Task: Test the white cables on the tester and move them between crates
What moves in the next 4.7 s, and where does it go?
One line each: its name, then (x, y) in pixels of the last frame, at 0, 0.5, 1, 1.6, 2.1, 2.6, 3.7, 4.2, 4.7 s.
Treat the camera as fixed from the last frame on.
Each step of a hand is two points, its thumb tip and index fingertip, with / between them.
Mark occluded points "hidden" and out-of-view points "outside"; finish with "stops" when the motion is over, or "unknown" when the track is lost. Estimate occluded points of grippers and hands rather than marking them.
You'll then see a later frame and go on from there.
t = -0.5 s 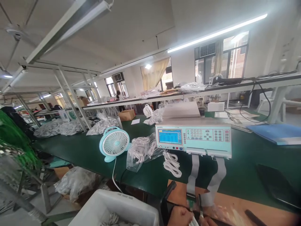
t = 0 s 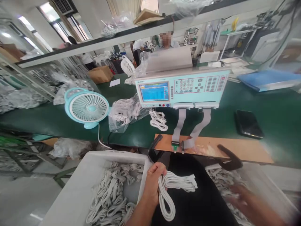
coiled white cable: (181, 182) (197, 184) (196, 193) (188, 177) (184, 168) (184, 168) (183, 163) (182, 161) (182, 167)
coiled white cable: (165, 200) (174, 196) (179, 209) (181, 192) (175, 187) (166, 183) hidden hidden (175, 174)
left hand: (164, 163)/(163, 171) (183, 181)/(184, 172) (184, 178)/(184, 181) (182, 164)/(182, 166) (179, 159)/(180, 161) (178, 157)/(178, 167) (177, 150)/(176, 160) stops
right hand: (228, 197)/(228, 188) (199, 188)/(198, 182) (203, 177)/(201, 188) (191, 163)/(191, 172) (181, 155)/(182, 163) (182, 153)/(181, 160) unknown

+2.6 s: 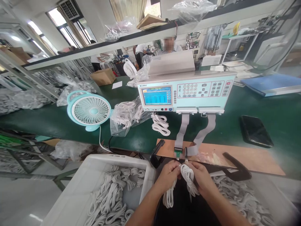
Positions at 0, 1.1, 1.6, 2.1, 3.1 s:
coiled white cable: (189, 178) (186, 172) (185, 170) (186, 177) (183, 180)
coiled white cable: (169, 195) hidden hidden (178, 184) (175, 194)
left hand: (182, 166)/(182, 176) (181, 158)/(179, 168) (181, 157)/(178, 168) (180, 158)/(178, 167) (179, 158)/(182, 165)

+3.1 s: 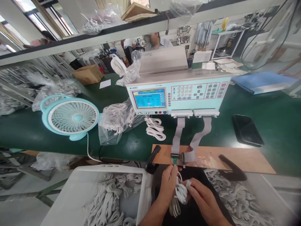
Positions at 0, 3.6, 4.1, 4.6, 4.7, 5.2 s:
coiled white cable: (182, 191) hidden (184, 184) hidden hidden hidden
coiled white cable: (174, 206) hidden (178, 209) (185, 218) (190, 219) (197, 219)

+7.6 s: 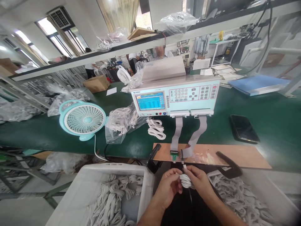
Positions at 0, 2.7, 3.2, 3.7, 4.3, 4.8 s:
coiled white cable: (185, 181) (183, 180) (185, 181) (187, 199) hidden hidden
coiled white cable: hidden hidden (158, 205) (177, 203) (204, 215) (197, 201)
coiled white cable: hidden hidden outside (169, 214) outside (190, 215)
right hand: (184, 168)/(183, 173) (179, 166)/(179, 167) (181, 166)/(180, 169) (184, 176)/(187, 184) (207, 212)/(195, 204) (200, 206)/(197, 204)

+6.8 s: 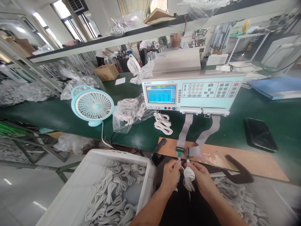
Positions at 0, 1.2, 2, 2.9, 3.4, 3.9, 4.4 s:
coiled white cable: hidden hidden (196, 199) (197, 225) (196, 196) (193, 185) (190, 181)
left hand: (180, 161)/(182, 172) (180, 160)/(183, 164) (195, 186)/(194, 187) (204, 182)/(204, 188) (195, 183)/(191, 185) (190, 188)/(194, 185) (181, 164)/(182, 174)
right hand: (187, 164)/(185, 165) (187, 162)/(185, 164) (203, 205)/(201, 202) (204, 222)/outside (194, 178)/(193, 174) (188, 164)/(186, 169) (187, 162)/(186, 165)

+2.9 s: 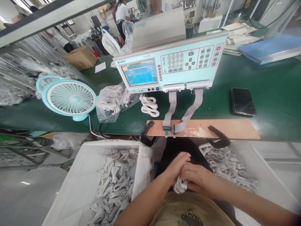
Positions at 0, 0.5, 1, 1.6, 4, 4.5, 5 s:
coiled white cable: (180, 185) (180, 164) (177, 156) (175, 153) (172, 152) (175, 153) (198, 169)
bunch of coiled white cables: hidden hidden hidden hidden hidden (172, 166) (177, 175)
left hand: (188, 152)/(189, 157) (178, 154)/(176, 157) (175, 159)/(178, 156) (167, 141)/(169, 149) unknown
right hand: (185, 182)/(185, 187) (179, 150)/(178, 148) (172, 140)/(172, 144) (171, 138)/(171, 141) (170, 139)/(170, 139) (172, 139)/(173, 144) (193, 154)/(197, 162)

